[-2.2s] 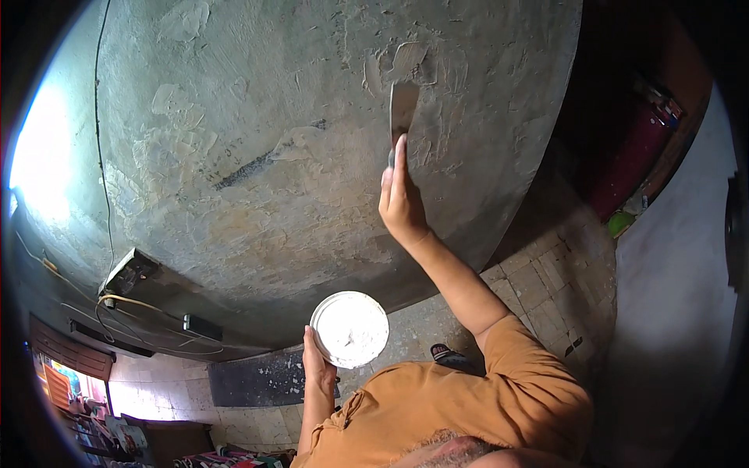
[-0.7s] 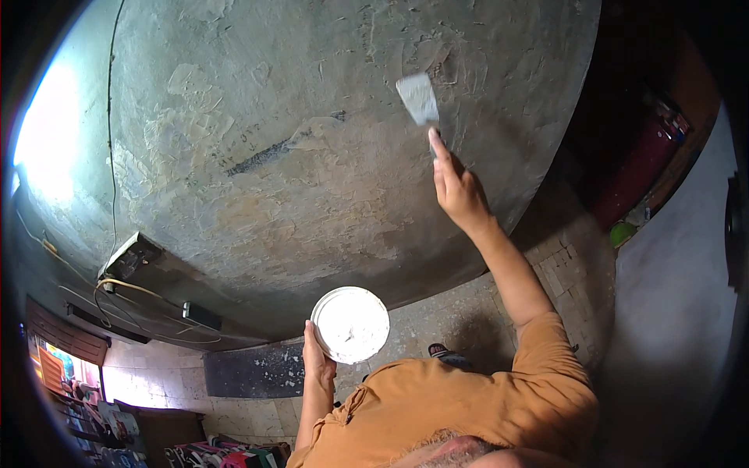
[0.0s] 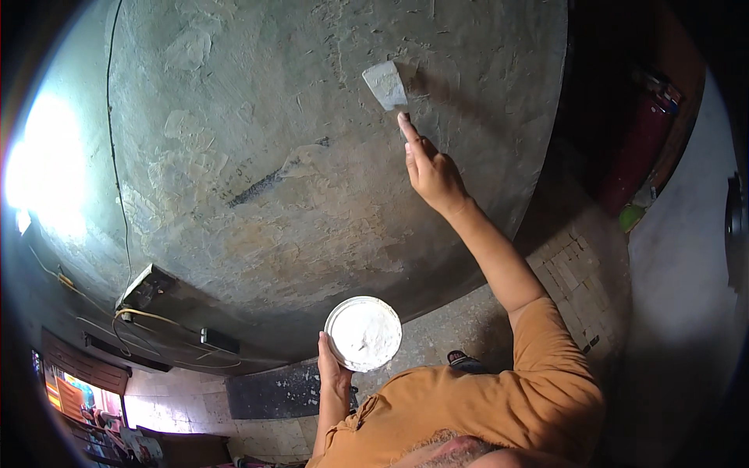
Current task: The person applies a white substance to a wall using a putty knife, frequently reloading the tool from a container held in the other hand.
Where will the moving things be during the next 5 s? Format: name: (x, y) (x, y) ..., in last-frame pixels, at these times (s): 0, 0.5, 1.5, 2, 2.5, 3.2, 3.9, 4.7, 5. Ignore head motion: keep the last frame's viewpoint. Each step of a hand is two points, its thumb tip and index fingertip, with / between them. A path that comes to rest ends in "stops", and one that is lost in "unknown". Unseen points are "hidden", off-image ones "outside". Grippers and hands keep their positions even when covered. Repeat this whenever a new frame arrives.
metal putty knife with dark handle: (398, 109) (423, 101) (401, 141) (393, 121) (386, 106) (404, 85) (391, 140) (422, 54) (435, 28)
round white putty container: (363, 333) (361, 335) (363, 338) (363, 338) (365, 335) (365, 334) (368, 333) (386, 320) (386, 320)
left hand: (322, 333)/(340, 326) (319, 335)/(336, 328) (322, 339)/(338, 332) (324, 339)/(340, 333) (323, 336)/(340, 330) (324, 334)/(340, 329) (327, 333)/(344, 327) (347, 324)/(362, 317) unknown
right hand: (410, 153)/(407, 119) (420, 140)/(430, 106) (390, 181)/(406, 148) (383, 166)/(403, 130) (379, 153)/(395, 114) (394, 129)/(413, 90) (406, 176)/(413, 135) (440, 47)/(457, 34) (456, 24)/(482, 15)

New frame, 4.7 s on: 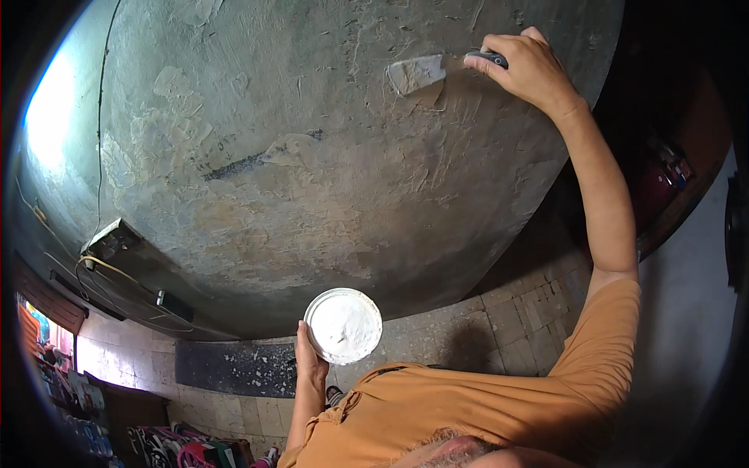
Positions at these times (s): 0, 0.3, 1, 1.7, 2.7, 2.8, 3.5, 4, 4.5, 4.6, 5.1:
metal putty knife with dark handle: (447, 66) (469, 42) (480, 58) (499, 72) (495, 86) (506, 85) (510, 77) (480, 93) (439, 119) (468, 116) (444, 119)
right hand: (469, 63)/(491, 55) (493, 43)/(524, 42) (502, 62)/(528, 61) (518, 78)/(540, 78) (505, 95)/(526, 98) (517, 95)/(537, 99) (523, 86)/(545, 94) (500, 106)/(520, 114) (459, 129)/(481, 137) (483, 130)/(501, 139) (462, 142)/(471, 146)

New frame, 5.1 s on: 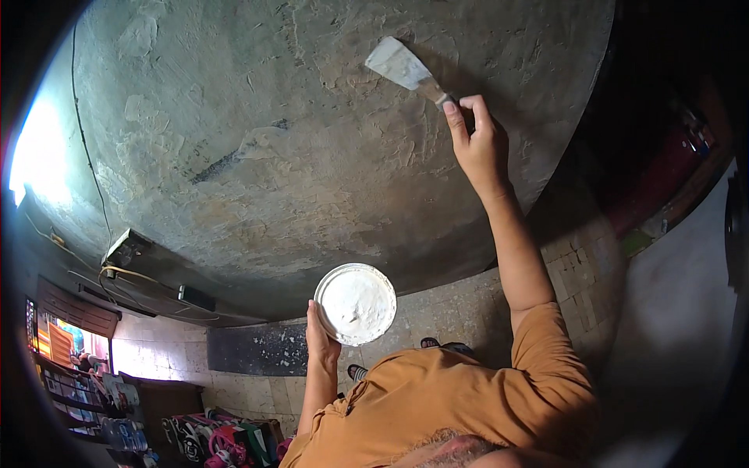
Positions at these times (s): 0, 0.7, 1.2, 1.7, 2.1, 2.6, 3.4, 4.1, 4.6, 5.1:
metal putty knife with dark handle: (426, 84) (431, 145) (411, 155) (399, 150) (385, 147) (406, 143) (410, 104) (428, 142) (424, 146) (404, 105)
round white putty container: (355, 303) (350, 305) (342, 304) (334, 299) (330, 296) (328, 301) (338, 300) stops
left hand: (310, 302)/(328, 295) (305, 305)/(323, 298) (297, 304)/(315, 296) (290, 299)/(309, 291) (286, 294)/(306, 287) (286, 297)/(306, 289) (295, 297)/(314, 289) (297, 305)/(315, 297) stops
right hand: (448, 108)/(462, 111) (432, 170)/(440, 169) (411, 181)/(419, 179) (395, 178)/(404, 180) (386, 175)/(396, 175) (405, 170)/(412, 171) (414, 140)/(424, 142) (429, 163)/(435, 167) (421, 170)/(430, 166) (397, 152)/(405, 116)

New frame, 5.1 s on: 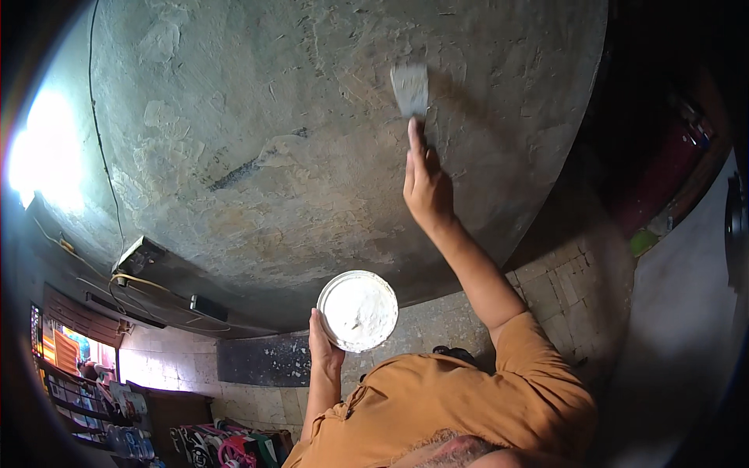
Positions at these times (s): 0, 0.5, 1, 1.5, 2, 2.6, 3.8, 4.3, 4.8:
metal putty knife with dark handle: (415, 115) (404, 87) (386, 80) (380, 79) (378, 91) (380, 83) (384, 67) (414, 76) (398, 96)
right hand: (410, 160)/(417, 125) (393, 136)/(408, 99) (374, 134)/(391, 93) (370, 134)/(384, 93) (371, 140)/(381, 101) (375, 136)/(379, 95) (387, 124)/(386, 80) (405, 127)/(412, 89) (394, 149)/(398, 111)

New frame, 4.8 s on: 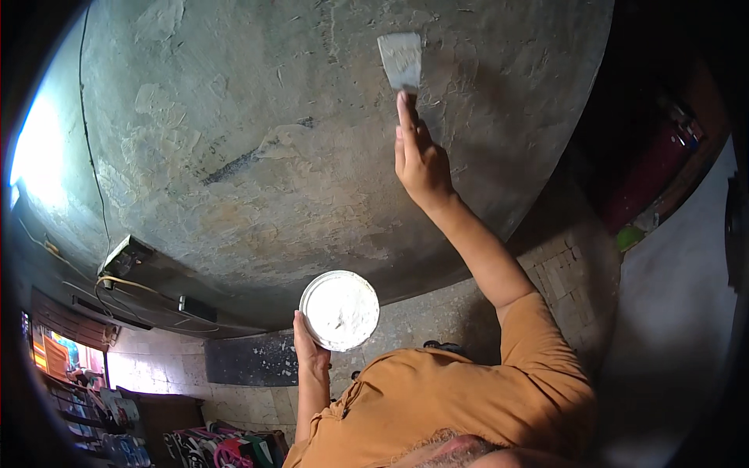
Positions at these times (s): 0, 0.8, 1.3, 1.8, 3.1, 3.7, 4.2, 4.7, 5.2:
metal putty knife with dark handle: (406, 89) (413, 152) (426, 164) (443, 211) (396, 296) (395, 279) (406, 290) (404, 295) (399, 301)
round white putty container: (339, 310) (349, 306) (356, 303) (378, 300) (381, 300) (388, 296) (390, 296) (395, 296) (400, 297)
right hand: (399, 142)/(407, 104) (413, 182)/(420, 150) (426, 192)/(430, 164) (446, 237)/(451, 210) (419, 296)/(400, 289) (419, 276)/(404, 269) (428, 289)/(414, 282) (431, 295)/(410, 289) (429, 301)/(408, 294)

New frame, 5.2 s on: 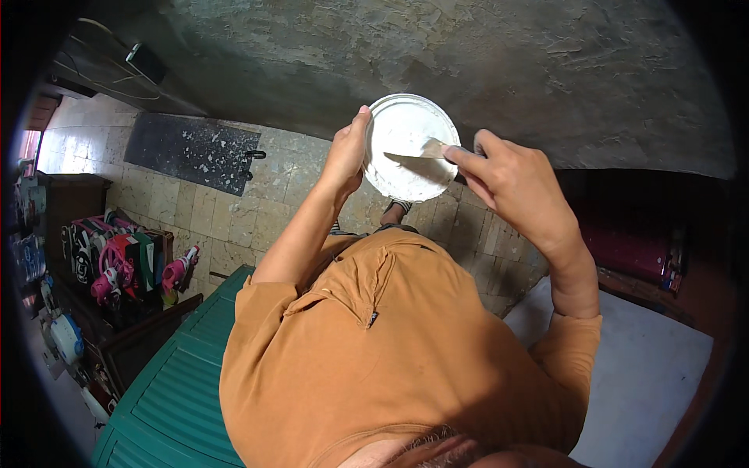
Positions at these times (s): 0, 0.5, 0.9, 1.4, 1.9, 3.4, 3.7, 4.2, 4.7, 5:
metal putty knife with dark handle: (438, 154) (451, 166) (484, 167) (519, 138) hidden hidden hidden outside outside outside
round white putty container: (410, 147) (412, 148) (407, 146) (412, 141) (397, 139) (395, 136) (395, 140) (389, 141) stops
left hand: (363, 108)/(384, 120) (364, 106)/(385, 117) (360, 106)/(381, 115) (366, 100)/(388, 109) (350, 103)/(373, 109) (350, 102)/(374, 107) (347, 105)/(370, 111) (338, 109)/(363, 113) stops
right hand: (472, 180)/(456, 154) (486, 188)/(468, 166) (510, 196)/(504, 175) (538, 167)/(523, 152) unknown

